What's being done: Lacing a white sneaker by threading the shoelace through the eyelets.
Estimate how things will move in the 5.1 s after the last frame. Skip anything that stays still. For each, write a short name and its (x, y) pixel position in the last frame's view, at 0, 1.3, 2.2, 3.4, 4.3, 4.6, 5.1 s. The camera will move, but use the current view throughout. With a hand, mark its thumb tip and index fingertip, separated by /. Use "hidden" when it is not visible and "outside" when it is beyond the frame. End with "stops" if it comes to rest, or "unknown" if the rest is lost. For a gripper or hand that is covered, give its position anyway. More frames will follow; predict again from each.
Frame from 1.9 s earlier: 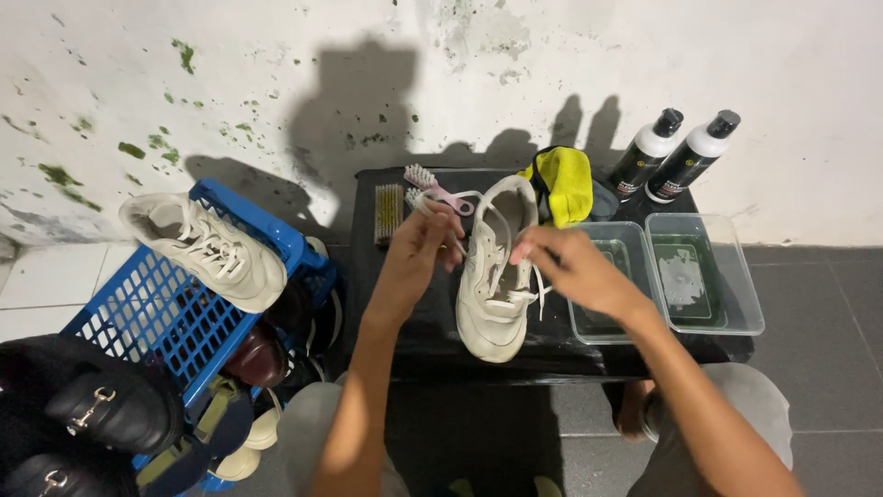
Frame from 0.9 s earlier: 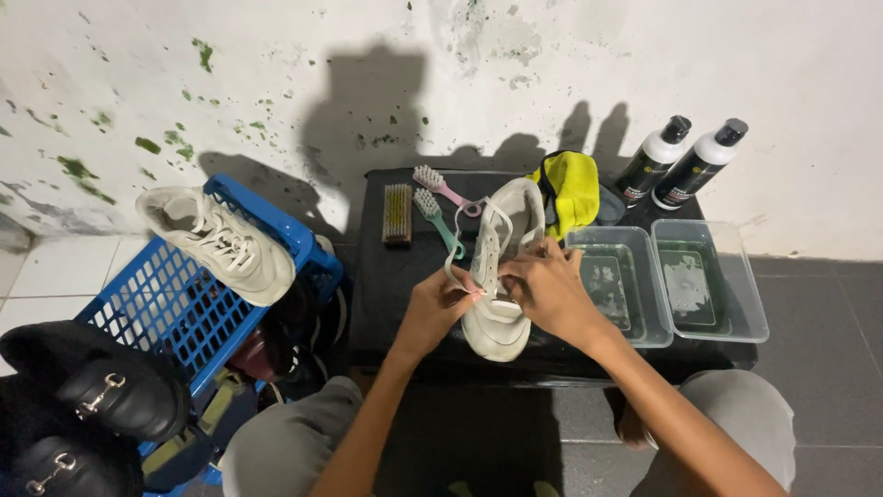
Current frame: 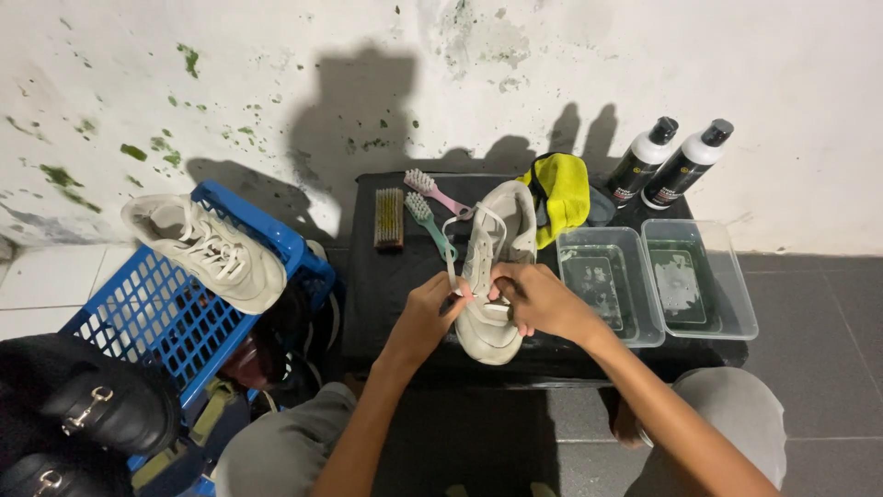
left hand: (468, 299)/(461, 298) (473, 301)/(472, 296) (475, 302)/(471, 294) (469, 299)/(462, 269) (475, 297)/(463, 287) (476, 303)/(464, 299) (478, 300)/(468, 304)
right hand: (503, 287)/(490, 299) (491, 295)/(481, 281) (491, 295)/(476, 288) (495, 301)/(478, 282) (484, 299)/(469, 282) (484, 301)/(471, 274) (488, 302)/(486, 295)

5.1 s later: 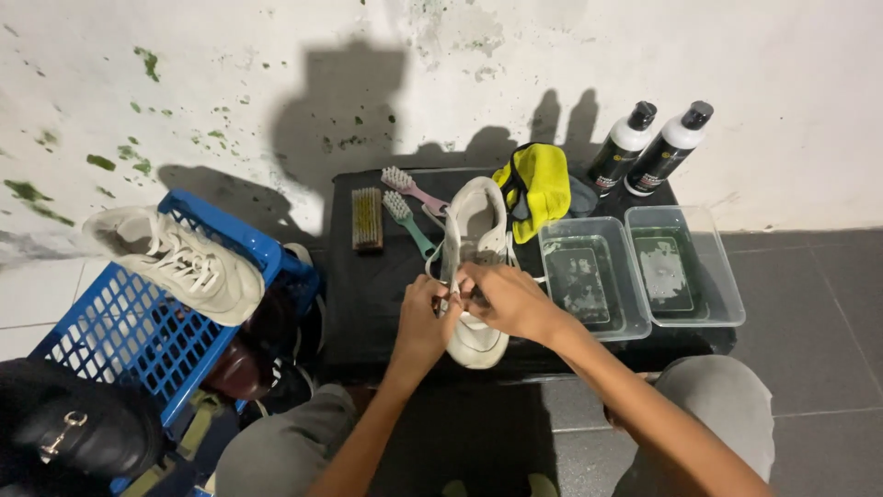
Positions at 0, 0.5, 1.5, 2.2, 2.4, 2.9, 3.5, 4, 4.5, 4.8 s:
left hand: (459, 298)/(450, 302) (449, 293)/(454, 300) (452, 287)/(453, 300) (449, 284)/(455, 296) (445, 284)/(452, 296) (440, 284)/(449, 299) (444, 283)/(450, 294) stops
right hand: (469, 300)/(467, 292) (468, 303)/(472, 298) (476, 287)/(463, 290) (463, 295)/(463, 288) (458, 296)/(460, 291) (453, 291)/(476, 301) (465, 294)/(472, 301) (458, 295)/(471, 296) (468, 298)/(485, 300) (468, 300)/(487, 302)

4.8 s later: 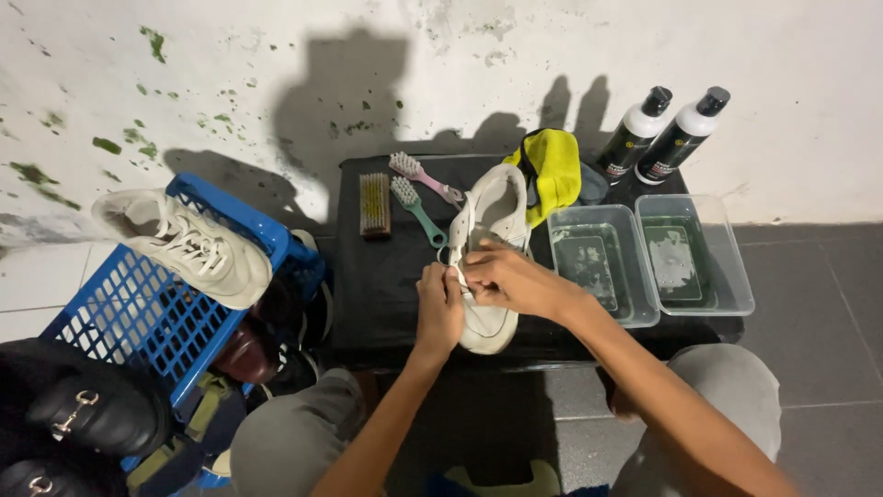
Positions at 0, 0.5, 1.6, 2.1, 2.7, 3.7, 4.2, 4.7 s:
left hand: (454, 272)/(457, 285) (459, 273)/(460, 288) (458, 273)/(458, 286) (455, 276)/(464, 291) (461, 277)/(460, 288) (472, 276)/(462, 292) (463, 271)/(464, 284) (456, 270)/(459, 274)
right hand: (474, 291)/(494, 292) (488, 285)/(492, 287) (473, 293)/(489, 297) (471, 285)/(482, 296) (482, 287)/(494, 294) (493, 283)/(494, 288) (482, 288)/(479, 287) (479, 285)/(492, 291)

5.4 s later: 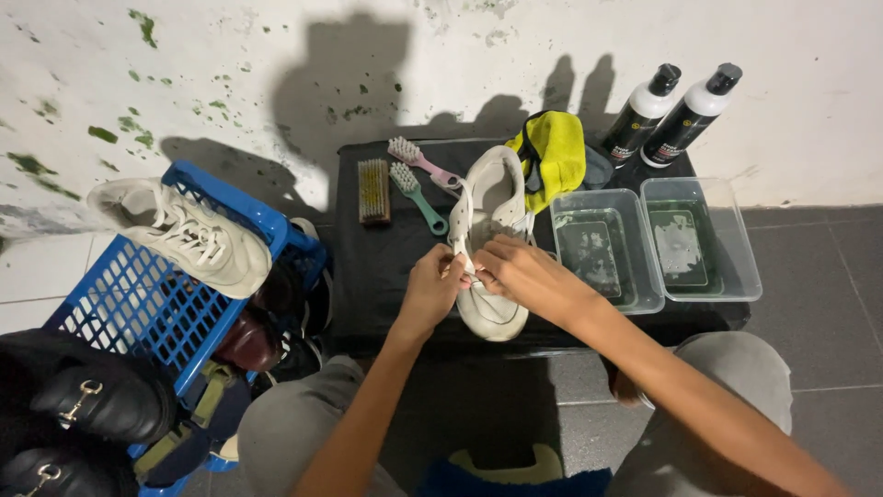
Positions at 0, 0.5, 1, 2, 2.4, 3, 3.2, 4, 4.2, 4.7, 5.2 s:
white shoelace: (469, 269) (467, 269) (475, 269) (491, 261) (490, 260) (478, 269) (474, 270) (467, 274) (471, 272) stops
left hand: (464, 257)/(463, 261) (460, 257)/(462, 261) (465, 262)/(465, 264) (482, 279)/(471, 283) (480, 271)/(472, 278) (473, 269)/(472, 270) (471, 265)/(475, 268) (458, 260)/(451, 257) (460, 259)/(447, 251) (464, 260)/(446, 240) (461, 262)/(447, 247)
right hand: (482, 268)/(495, 275) (483, 271)/(492, 280) (490, 262)/(495, 272) (500, 242)/(497, 252) (496, 245)/(496, 256) (486, 273)/(489, 277) (485, 274)/(485, 275) (478, 275)/(486, 275) (480, 273)/(485, 275) (485, 274)/(497, 274) (484, 277)/(501, 282)

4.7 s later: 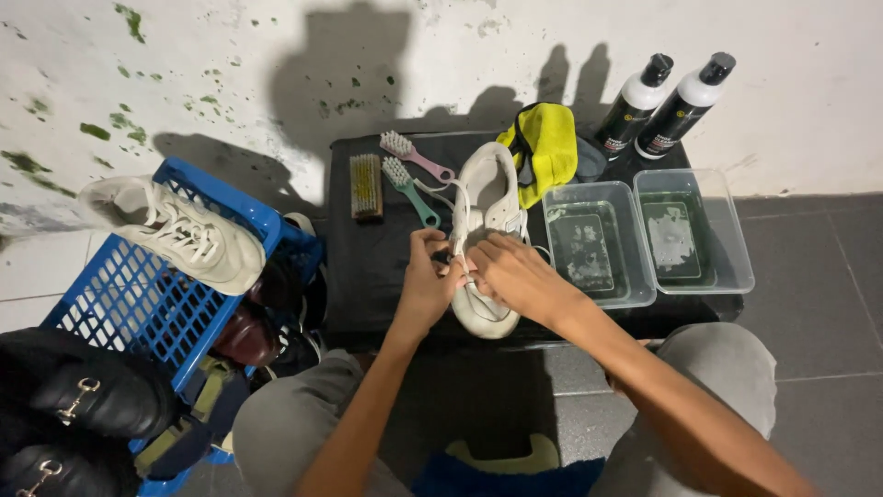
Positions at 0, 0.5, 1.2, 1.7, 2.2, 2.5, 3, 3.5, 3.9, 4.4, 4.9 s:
left hand: (456, 256)/(439, 236) (453, 258)/(440, 243) (471, 260)/(453, 253) (459, 261)/(453, 250) (464, 262)/(453, 248) (460, 260)/(452, 240) (455, 224)/(439, 220) (400, 199)/(396, 178) (424, 220)/(433, 212) (440, 257)/(436, 242) (492, 306)/(487, 228)
right hand: (477, 271)/(489, 270) (475, 273)/(492, 278) (469, 275)/(489, 274) (472, 275)/(487, 273) (478, 266)/(491, 279) (503, 265)/(507, 278) (512, 253)/(499, 261) (503, 247)/(496, 272) (502, 256)/(509, 256) (489, 275)/(488, 269) (483, 282)/(484, 271)

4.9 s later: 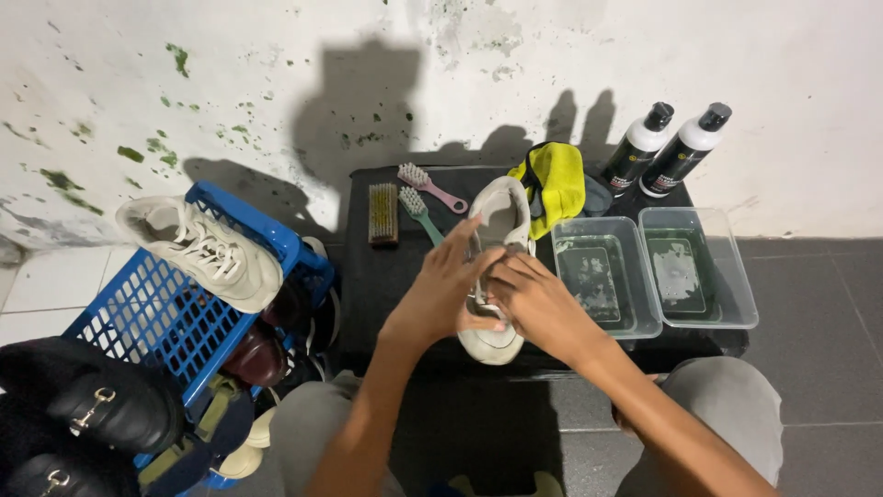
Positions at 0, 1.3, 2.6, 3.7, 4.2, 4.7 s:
white shoelace: (483, 293) (483, 291) (494, 296) (488, 297) (489, 294) (499, 276)
left hand: (503, 326)/(501, 253) (493, 320)/(484, 262) (481, 314)/(479, 279) (483, 314)/(478, 266) (486, 314)/(480, 262) (492, 306)/(487, 293)
right hand: (495, 303)/(497, 293) (496, 299)/(502, 290) (505, 273)/(496, 235) (501, 291)/(488, 296) (502, 281)/(486, 296) (493, 224)/(489, 236)

